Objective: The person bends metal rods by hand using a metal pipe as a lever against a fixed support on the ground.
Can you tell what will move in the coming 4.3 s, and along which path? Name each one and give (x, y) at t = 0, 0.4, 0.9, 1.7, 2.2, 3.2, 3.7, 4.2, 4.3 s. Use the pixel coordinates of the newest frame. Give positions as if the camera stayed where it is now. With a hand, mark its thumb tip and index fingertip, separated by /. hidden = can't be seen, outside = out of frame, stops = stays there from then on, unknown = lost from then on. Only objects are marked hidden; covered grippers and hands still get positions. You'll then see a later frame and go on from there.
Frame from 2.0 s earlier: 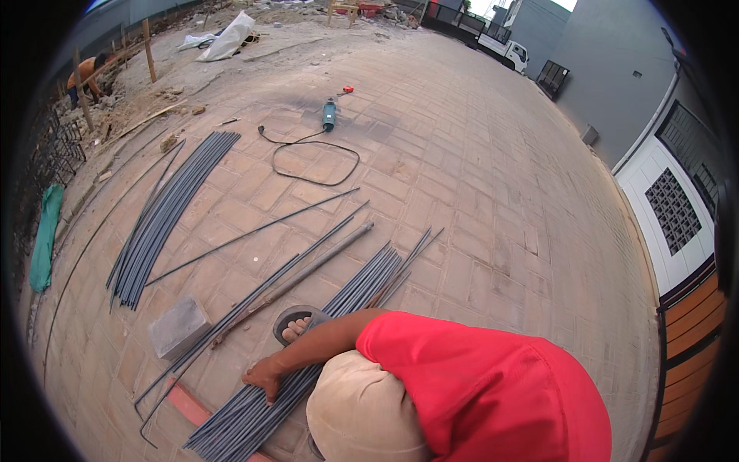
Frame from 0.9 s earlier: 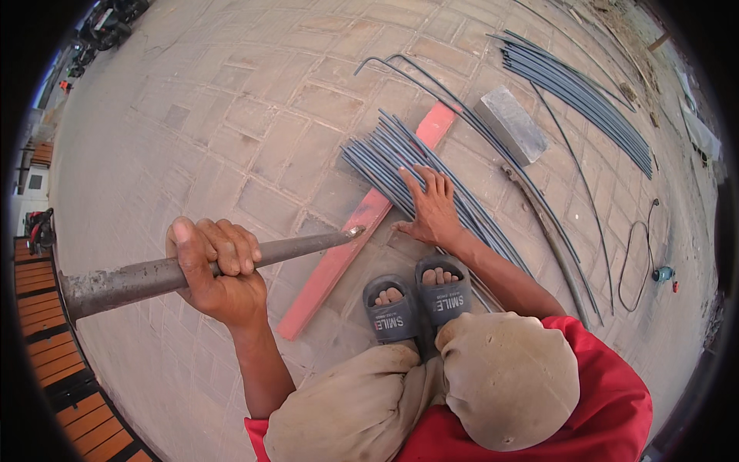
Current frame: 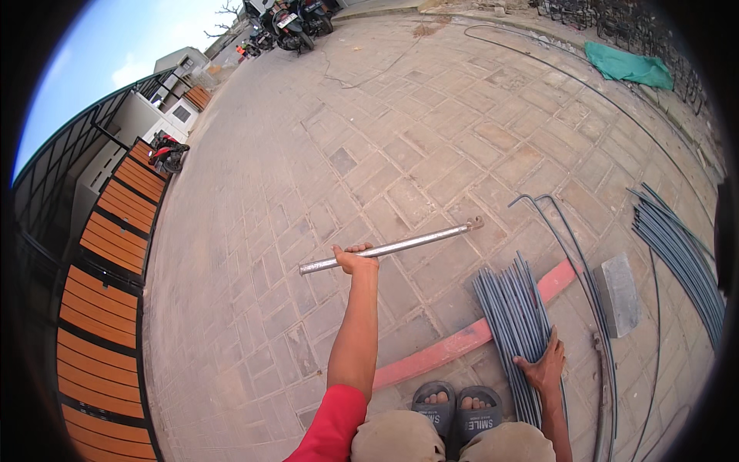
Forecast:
silver pipe rebar bender: (393, 247) (415, 261) (415, 261) (415, 261) (415, 261) (415, 261) (422, 253) (400, 293) (388, 288)
red wooden plank: (468, 340) (468, 340) (470, 338) (465, 338) (356, 311) (427, 213) (419, 208) stops
bundle of straight steel rods: (525, 346) (527, 353) (531, 362) (514, 362) (537, 359) (517, 372) (521, 363) (528, 370) (527, 371)
left hand: (329, 250)/(346, 254) (366, 277)/(376, 286) (446, 385)/(432, 342) (428, 367)/(421, 344) (336, 381)/(319, 364) (400, 254)/(389, 226) (380, 298)/(375, 280) (357, 310)/(378, 300) (339, 293)/(369, 283)
right hand: (516, 362)/(557, 328) (538, 351)/(552, 337) (542, 358)/(538, 353) (510, 374)/(504, 377) (530, 368)/(532, 367) (515, 376)/(528, 361) (548, 368)/(562, 350) (549, 366)/(553, 347) (557, 359)/(564, 339)

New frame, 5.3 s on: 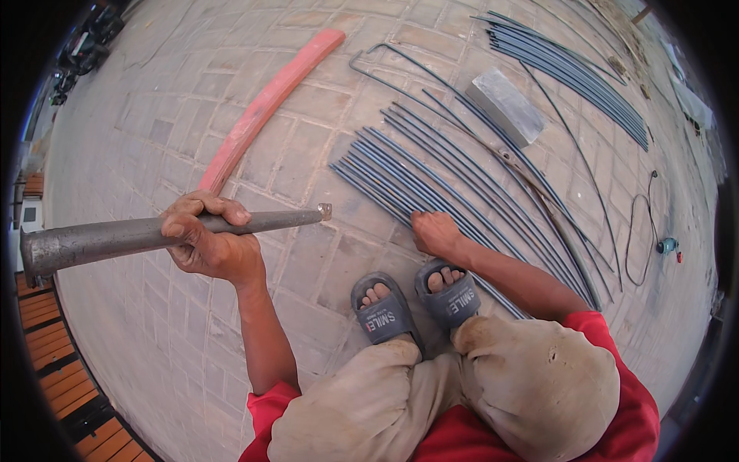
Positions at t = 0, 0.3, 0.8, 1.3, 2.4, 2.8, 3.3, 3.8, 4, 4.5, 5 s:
silver pipe rebar bender: (214, 224) (231, 239) (229, 258) (243, 207) (245, 158) (245, 176) (233, 171) (190, 169) (198, 162) (196, 162) (176, 158)
rusty rebar bending bar: (554, 225) (554, 225) (554, 225) (554, 225) (554, 225) (554, 225) (548, 211) (541, 229) (532, 193) (414, 125) (259, 47)
steel rod with hooked end: (491, 148) (491, 148) (491, 148) (491, 148) (491, 148) (491, 148) (491, 148) (448, 146) (433, 111) (342, 104) (342, 104)
left hand: (171, 223)/(202, 205) (215, 236)/(245, 217) (220, 256)/(248, 231) (189, 211)/(234, 191) (184, 130)/(213, 142) (148, 142)/(154, 130) (154, 140)/(160, 129) (149, 122)/(162, 119) (140, 114)/(155, 110) (131, 117)/(156, 106) (96, 89)/(127, 97)
right hand: (419, 237)/(422, 224) (414, 246)/(418, 234) (405, 248)/(406, 240) (403, 252)/(407, 244) (403, 249)/(405, 241) (540, 181)/(544, 178) (555, 223)/(561, 219) (561, 239)/(560, 262) (557, 198)/(555, 230) (449, 145)/(456, 154) outside

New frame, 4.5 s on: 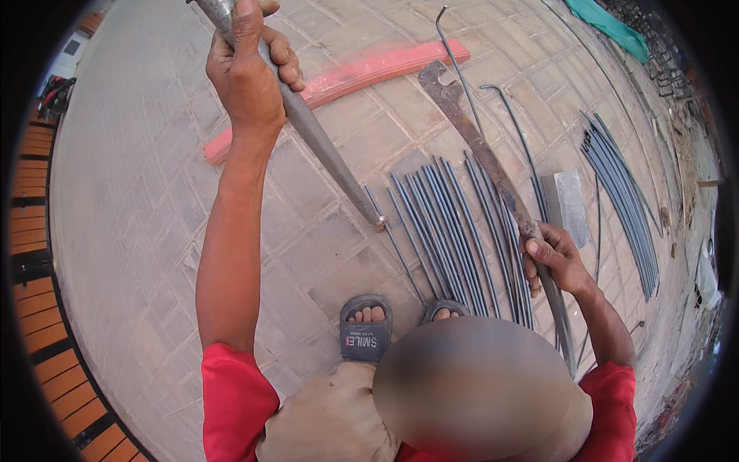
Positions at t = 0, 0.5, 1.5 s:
silver pipe rebar bender: (300, 115) (289, 101) (282, 93)
rusty rebar bending bar: (520, 214) (433, 34) (323, 107)
left hand: (244, 4)/(277, 11) outside outside

